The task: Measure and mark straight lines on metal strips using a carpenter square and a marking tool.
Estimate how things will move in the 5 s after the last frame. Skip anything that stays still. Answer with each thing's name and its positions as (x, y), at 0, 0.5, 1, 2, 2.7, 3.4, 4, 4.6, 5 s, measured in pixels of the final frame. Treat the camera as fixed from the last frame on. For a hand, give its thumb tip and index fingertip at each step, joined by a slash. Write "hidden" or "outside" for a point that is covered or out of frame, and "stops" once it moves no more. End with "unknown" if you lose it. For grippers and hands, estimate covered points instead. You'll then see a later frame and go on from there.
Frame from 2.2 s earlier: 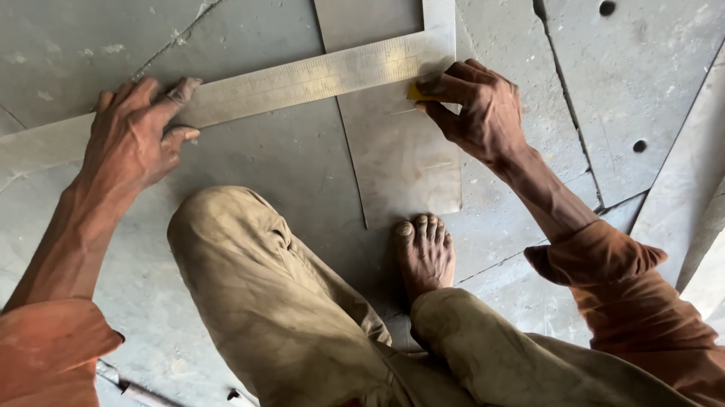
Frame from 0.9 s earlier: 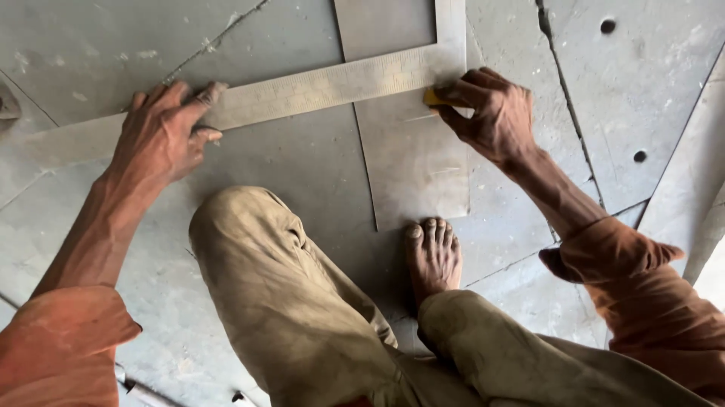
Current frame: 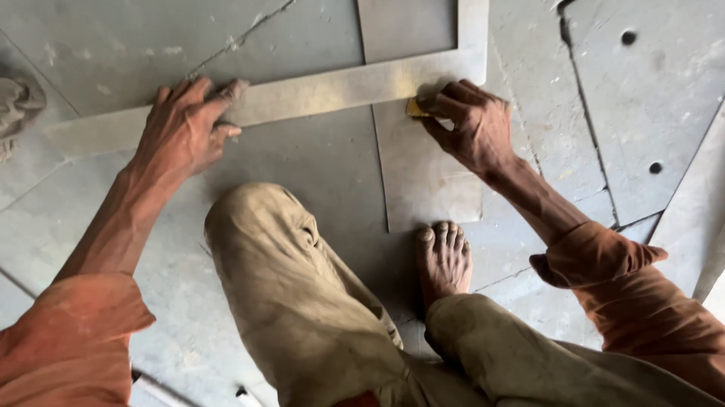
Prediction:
steel carpenter square: (323, 92) (329, 91) (331, 94) (327, 121) (331, 117) (335, 118) (344, 117) (342, 118) (314, 157)
yellow marking tool: (417, 107) (413, 106) (414, 110) (515, 100) (498, 96) (450, 123) (423, 135) (416, 131) (501, 157)
left hand: (232, 136)/(238, 89) (234, 136)/(240, 90) (235, 135)/(241, 89) (245, 164)/(246, 120) (245, 164)/(250, 115) (247, 164)/(250, 117) (253, 162)/(256, 117) (254, 160)/(256, 116) (190, 212)/(197, 166)
right hand: (420, 114)/(424, 105) (417, 111)/(423, 106) (418, 118)/(422, 106) (520, 100)/(515, 91) (505, 103)/(501, 95) (448, 132)/(453, 125) (425, 147)/(426, 138) (417, 138)/(423, 128) (515, 163)/(501, 144)

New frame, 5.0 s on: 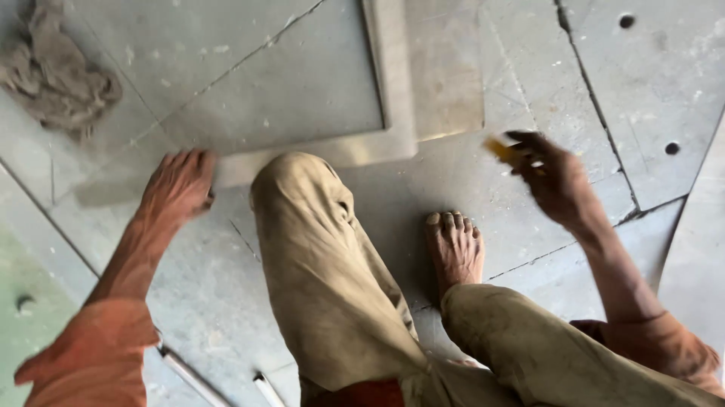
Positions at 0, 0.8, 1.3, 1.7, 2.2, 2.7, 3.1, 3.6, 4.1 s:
steel carpenter square: (323, 151) (251, 188) (254, 192) (257, 188) (253, 183) (260, 182) (263, 181) stops
yellow marking tool: (505, 153) (569, 132) outside (438, 166) (488, 145) (549, 119) (575, 124) (497, 12) hidden
left hand: (206, 202)/(212, 159) (220, 211)/(212, 182) (213, 206)/(210, 189) (218, 204)/(210, 186) (214, 202)/(209, 185) (241, 191)/(240, 178) (239, 192)/(239, 173) (243, 196)/(237, 179) (242, 191)/(232, 175)
right hand: (519, 158)/(506, 139) (574, 126)/(570, 115) (437, 9)/outside (450, 187)/(435, 156) (438, 122)/(425, 84) (550, 138)/(552, 101) (579, 138)/(590, 97) (502, 34)/outside (475, 93)/(463, 57)

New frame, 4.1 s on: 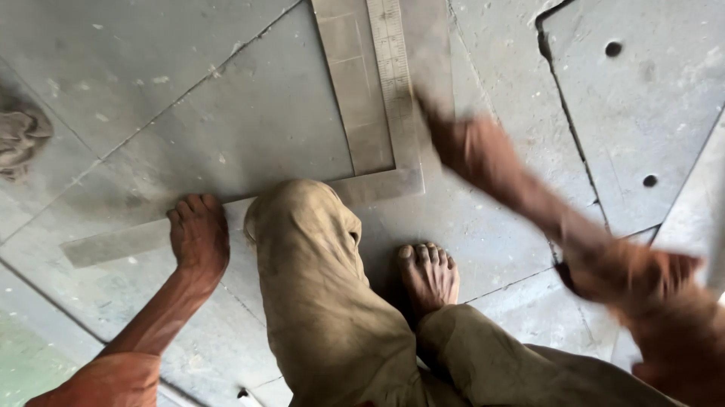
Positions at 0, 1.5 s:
steel carpenter square: (240, 215) (205, 140)
short wide metal sheet: (362, 57) outside
left hand: (214, 225)/(203, 211) (196, 274)/(171, 253)
right hand: (434, 128)/(419, 95) (440, 106)/(449, 102)

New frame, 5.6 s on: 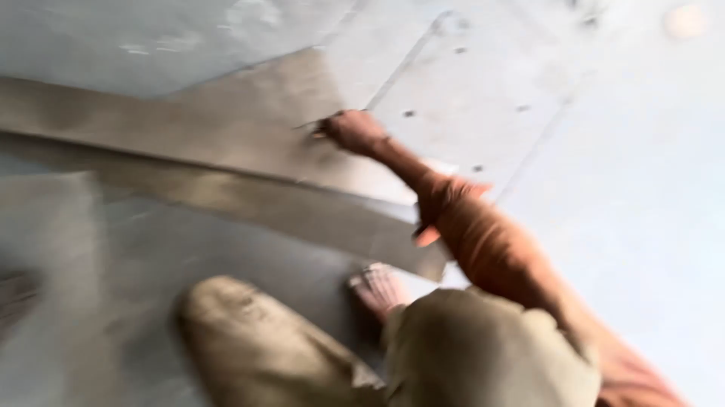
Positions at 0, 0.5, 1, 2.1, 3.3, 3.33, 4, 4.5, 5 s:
steel carpenter square: hidden hidden (192, 235) (203, 179) (317, 141) (315, 137) (307, 127) stops
yellow marking tool: hidden hidden (444, 185) (408, 195) (481, 41) (477, 40) (442, 85) (419, 110) (403, 120)
long shiny metal strip: (147, 130) (206, 150) (235, 170) (172, 146) (231, 177) stops
right hand: (348, 134)/(350, 132) (488, 184)/(482, 185) (432, 194)/(442, 177) (400, 176)/(412, 176) (462, 66)/(465, 54) (452, 70)/(459, 60) (437, 84)/(439, 82) (421, 111)/(423, 111) (397, 126)/(393, 116)

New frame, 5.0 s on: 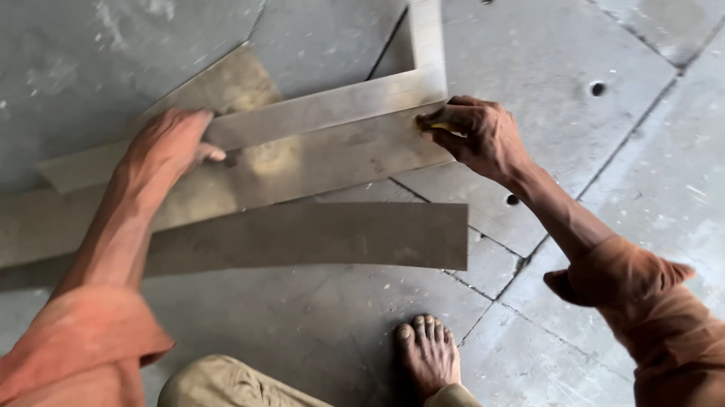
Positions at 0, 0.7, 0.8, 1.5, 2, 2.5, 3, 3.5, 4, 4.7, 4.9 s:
steel carpenter square: (306, 113) (303, 110) (305, 113) (309, 108) (321, 104) (311, 156) (323, 155) (320, 152) (314, 159) (329, 160) (329, 168)
yellow marking tool: (436, 125) (403, 117) (405, 172) (378, 123) (490, 24) (461, 106) (464, 151) (459, 148) (480, 119) (396, 172) (417, 171)
left hand: (219, 152)/(200, 132) (226, 152)/(207, 132) (218, 144)/(207, 128) (235, 149)/(220, 122) (228, 133)/(223, 125) (224, 179)/(218, 167) (216, 180)/(221, 165) (227, 144)/(216, 160) (221, 154)/(211, 165) (234, 192)/(233, 176) (239, 195)/(234, 180)
right hand: (428, 133)/(423, 118) (415, 133)/(421, 129) (406, 153)/(404, 153) (381, 132)/(376, 117) (445, 70)/(455, 46) (464, 122)/(467, 111) (462, 157)/(468, 154) (458, 155)/(463, 152) (487, 124)/(477, 111) (403, 185)/(391, 167) (412, 180)/(407, 161)

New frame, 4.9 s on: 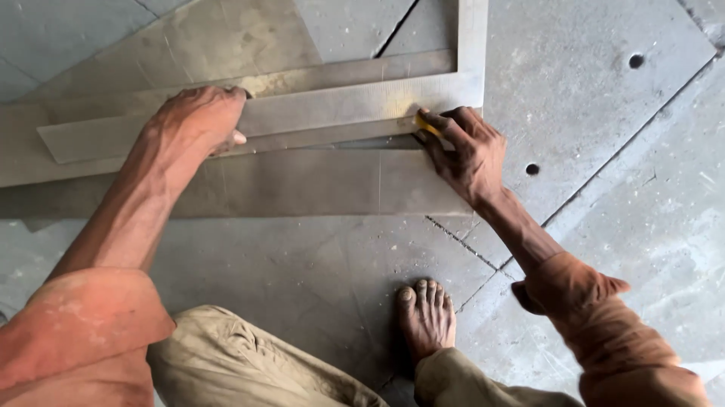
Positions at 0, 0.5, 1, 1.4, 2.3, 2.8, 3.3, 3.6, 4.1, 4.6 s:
steel carpenter square: (328, 107) (323, 101) (325, 100) (326, 96) (334, 103) (333, 103) (330, 104) (269, 127) (252, 175) (233, 179)
yellow marking tool: (427, 123) (426, 119) (428, 123) (431, 115) (428, 129) (411, 127) (402, 137) (411, 169) (439, 116) (495, 150)
left hand: (226, 128)/(220, 109) (236, 134)/(220, 108) (240, 134)/(222, 107) (240, 132)/(223, 107) (247, 131)/(233, 105) (252, 132)/(235, 104) (245, 139)/(228, 108) (187, 192)/(154, 133) (149, 202)/(151, 176) (137, 217)/(131, 172)
right hand: (421, 134)/(418, 111) (421, 127)/(425, 117) (418, 126)/(427, 127) (425, 122)/(429, 113) (423, 135)/(423, 127) (406, 135)/(411, 124) (400, 145)/(408, 138) (413, 176)/(416, 161) (442, 133)/(446, 112) (465, 168)/(483, 151)

